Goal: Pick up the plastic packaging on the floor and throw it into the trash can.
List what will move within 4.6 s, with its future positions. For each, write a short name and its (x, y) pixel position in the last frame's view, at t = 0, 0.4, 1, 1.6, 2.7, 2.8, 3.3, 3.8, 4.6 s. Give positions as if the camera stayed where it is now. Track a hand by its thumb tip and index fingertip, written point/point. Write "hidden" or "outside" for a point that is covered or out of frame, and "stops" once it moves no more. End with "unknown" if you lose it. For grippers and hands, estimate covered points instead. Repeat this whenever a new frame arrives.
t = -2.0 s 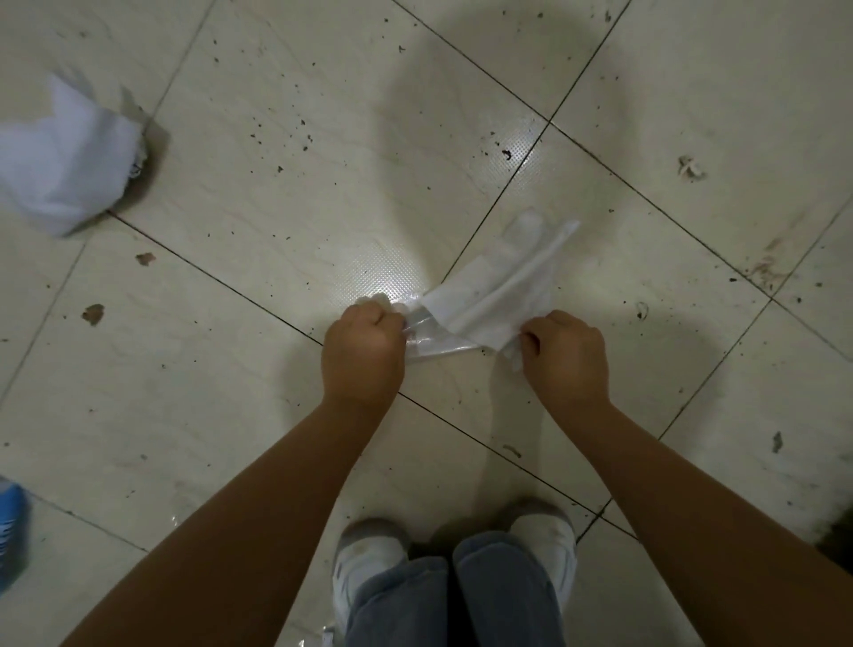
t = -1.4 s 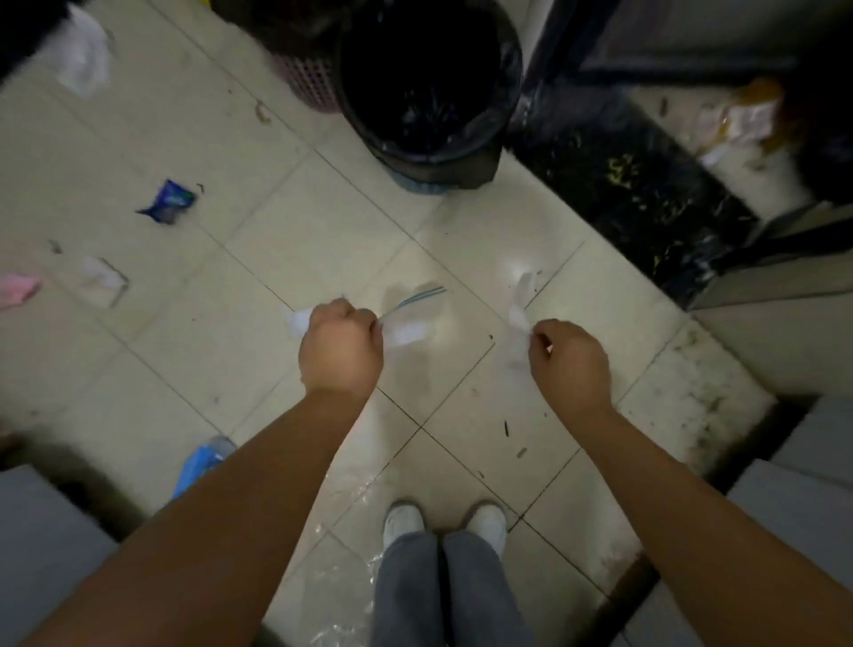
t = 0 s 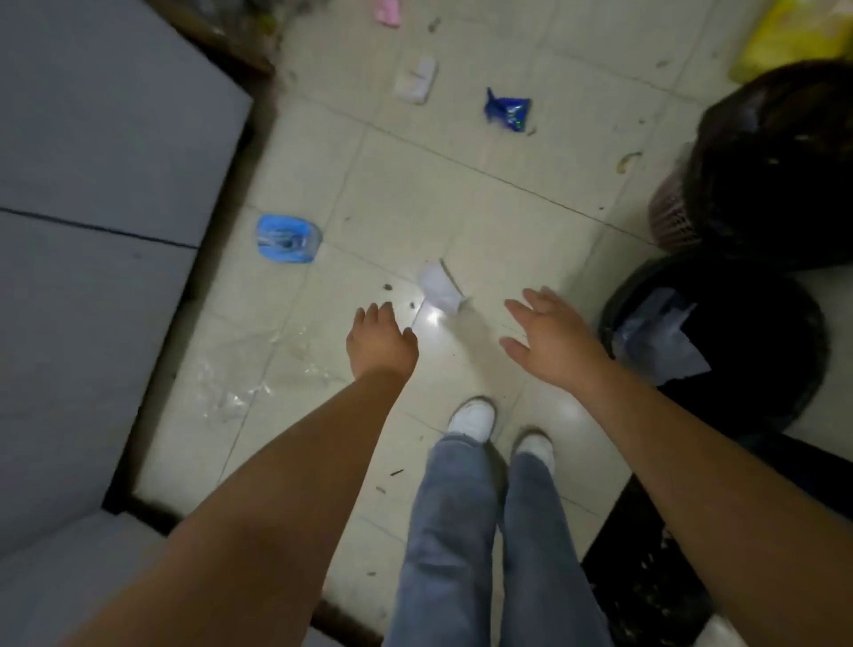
large clear plastic wrapping: (253, 374) (253, 374) (253, 374) (253, 374) (190, 301) (191, 287) (703, 315) (748, 363) (675, 310)
light blue plastic package: (288, 239) (288, 239) (288, 239) (288, 239) (312, 264) (369, 265) (775, 407) (792, 410) (685, 357)
left hand: (403, 326)/(382, 299) (173, 463)/(140, 443) (162, 400)/(139, 384) (282, 373)/(263, 366) (200, 290)/(218, 289) (219, 308)/(230, 314) (684, 309)/(700, 310) (773, 349)/(802, 357) (666, 305)/(697, 276)
right hand: (501, 331)/(506, 287) (303, 399)/(299, 359) (214, 330)/(227, 307) (279, 269)/(276, 249) (308, 335)/(300, 327) (355, 317)/(356, 319) (741, 435)/(729, 447) (800, 413)/(781, 411) (672, 357)/(664, 366)

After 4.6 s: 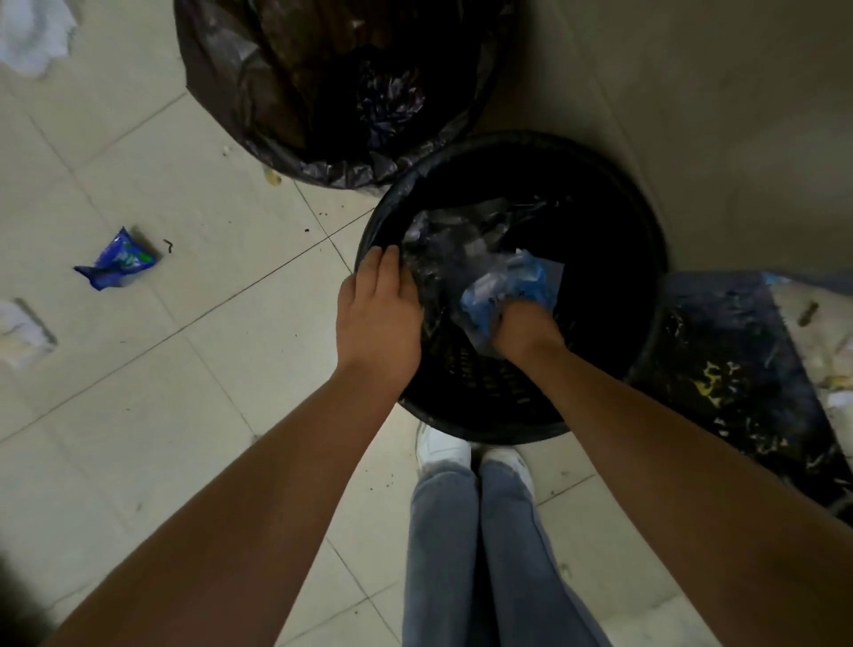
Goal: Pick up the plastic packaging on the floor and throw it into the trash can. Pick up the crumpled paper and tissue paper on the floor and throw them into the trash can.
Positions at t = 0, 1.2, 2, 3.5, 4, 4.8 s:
white tissue sheet: (273, 458) (273, 458) (276, 461) (352, 572) (341, 548) (513, 398)
crumpled foil paper ball: hidden hidden hidden (327, 501) (317, 482) (457, 316)
left hand: (407, 312)/(396, 245) outside (183, 455)/(192, 414) (303, 511)/(334, 493) (249, 508)/(288, 489) (430, 370)/(447, 298)
right hand: (495, 314)/(505, 318) outside (292, 470)/(299, 456) (335, 583)/(315, 602) (346, 570)/(339, 569) (604, 416)/(580, 408)

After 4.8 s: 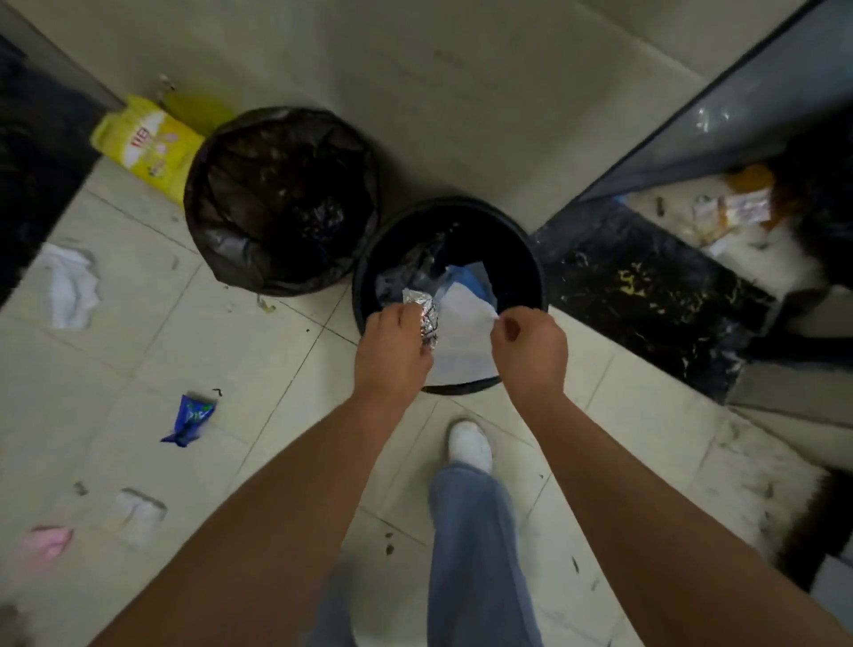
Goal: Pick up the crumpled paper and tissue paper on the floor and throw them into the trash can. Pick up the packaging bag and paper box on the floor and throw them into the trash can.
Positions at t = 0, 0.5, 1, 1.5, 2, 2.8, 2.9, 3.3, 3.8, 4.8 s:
white tissue sheet: (464, 334) (410, 329) hidden hidden hidden hidden hidden hidden hidden hidden
flat white and beige paper box: (136, 516) (136, 516) (136, 516) (136, 516) (129, 509) (118, 495) (119, 491) (70, 489) (254, 351) (270, 306)
dark blue snack wrapper: (191, 419) (191, 419) (191, 419) (191, 419) (194, 438) (177, 469) (174, 468) (108, 475) (321, 377) (303, 282)
left hand: (421, 345)/(411, 308) (319, 405)/(315, 366) outside (115, 556)/(105, 539) (131, 529)/(125, 524) (114, 518)/(126, 518) (112, 514)/(125, 514) (43, 513)/(58, 517) (220, 360)/(230, 353) (5, 405)/outside
right hand: (505, 318)/(499, 323) (391, 360)/(400, 340) (39, 504)/(64, 482) (166, 445)/(160, 426) (186, 431)/(197, 425) (184, 457)/(198, 459) (182, 455)/(195, 456) (150, 458)/(141, 482) (360, 380)/(373, 394) (127, 317)/(151, 272)

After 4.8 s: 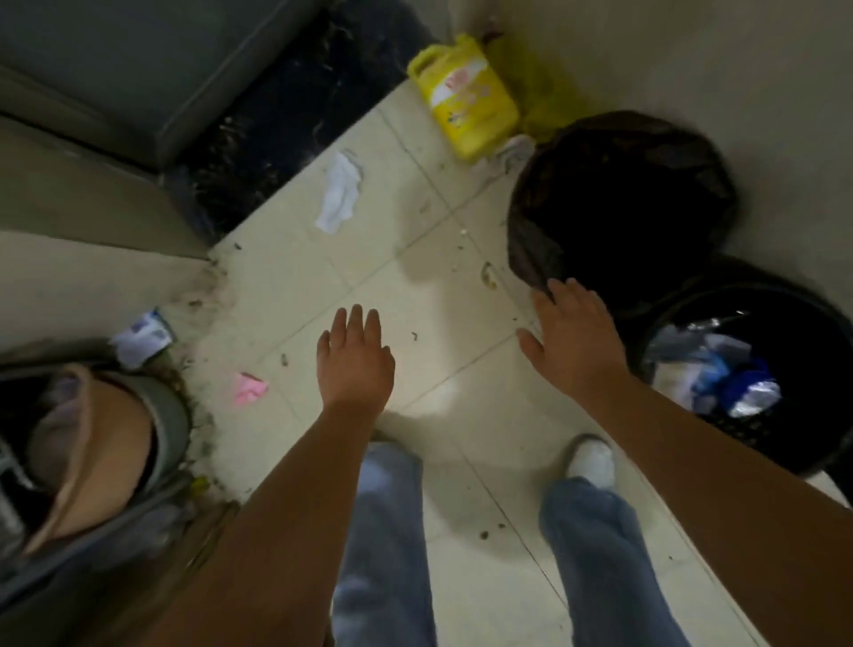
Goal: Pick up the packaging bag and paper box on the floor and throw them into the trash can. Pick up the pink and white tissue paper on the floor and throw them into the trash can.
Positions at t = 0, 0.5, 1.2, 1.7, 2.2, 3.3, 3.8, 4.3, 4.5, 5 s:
pink tissue: (248, 388) (248, 388) (248, 388) (246, 387) (248, 385) (272, 398) (242, 353) (467, 260) (745, 331) (845, 393)
long crumpled white tissue: (339, 191) (339, 191) (344, 188) (272, 328) (266, 327) (292, 337) (276, 334) (510, 280) (785, 372) (799, 471)
left hand: (383, 341)/(367, 300) (191, 316)/(179, 296) (288, 331)/(278, 320) (247, 398)/(235, 396) (229, 393)/(235, 386) (263, 406)/(264, 409) (221, 377)/(222, 379) (382, 319)/(393, 303) (624, 368)/(658, 361) (749, 428)/(764, 403)
right hand: (518, 321)/(535, 279) (236, 280)/(251, 254) (328, 238)/(327, 224) (264, 370)/(250, 370) (268, 359)/(262, 358) (272, 360)/(282, 360) (274, 328)/(281, 333) (541, 305)/(537, 313) outside (761, 481)/(743, 477)

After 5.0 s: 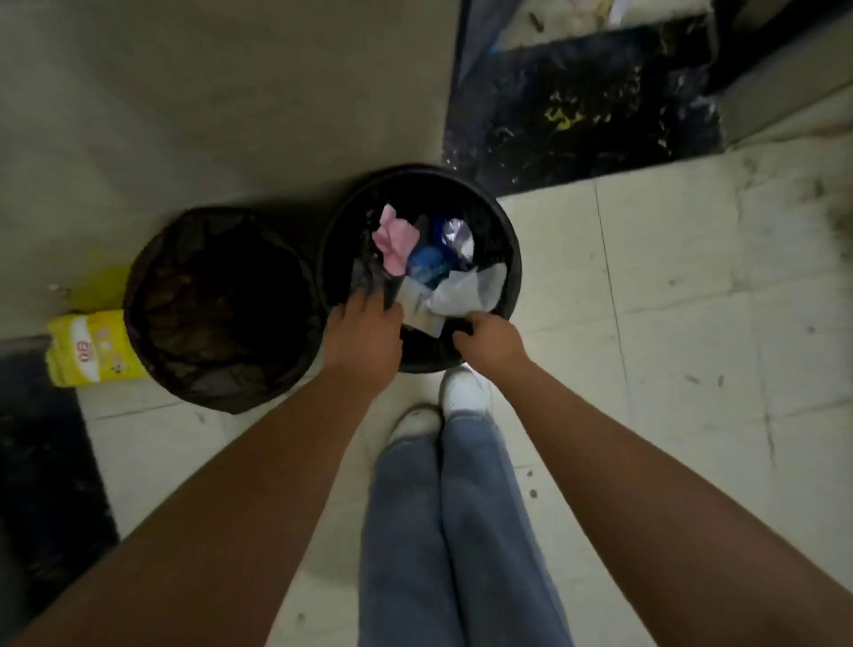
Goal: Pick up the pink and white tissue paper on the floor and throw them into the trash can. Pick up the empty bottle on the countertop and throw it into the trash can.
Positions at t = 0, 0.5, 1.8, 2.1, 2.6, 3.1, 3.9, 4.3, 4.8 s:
bottle with white label: hidden hidden outside outside hidden hidden hidden hidden (201, 367)
left hand: (396, 331)/(390, 299) outside unknown
right hand: (459, 329)/(462, 332) outside unknown

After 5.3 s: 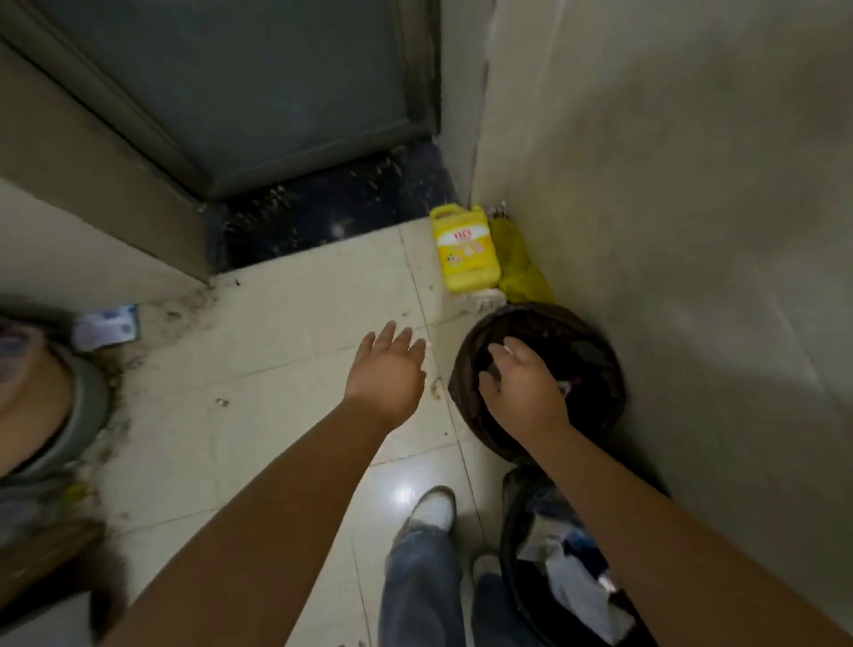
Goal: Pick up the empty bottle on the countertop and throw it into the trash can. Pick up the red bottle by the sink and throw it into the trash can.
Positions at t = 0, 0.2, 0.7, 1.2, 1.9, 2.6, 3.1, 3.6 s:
large red bottle: hidden hidden hidden hidden hidden hidden outside (534, 395)
left hand: (420, 360)/(421, 322) (169, 413)/(132, 327) unknown
right hand: (482, 366)/(491, 337) (327, 435)/(372, 383) unknown

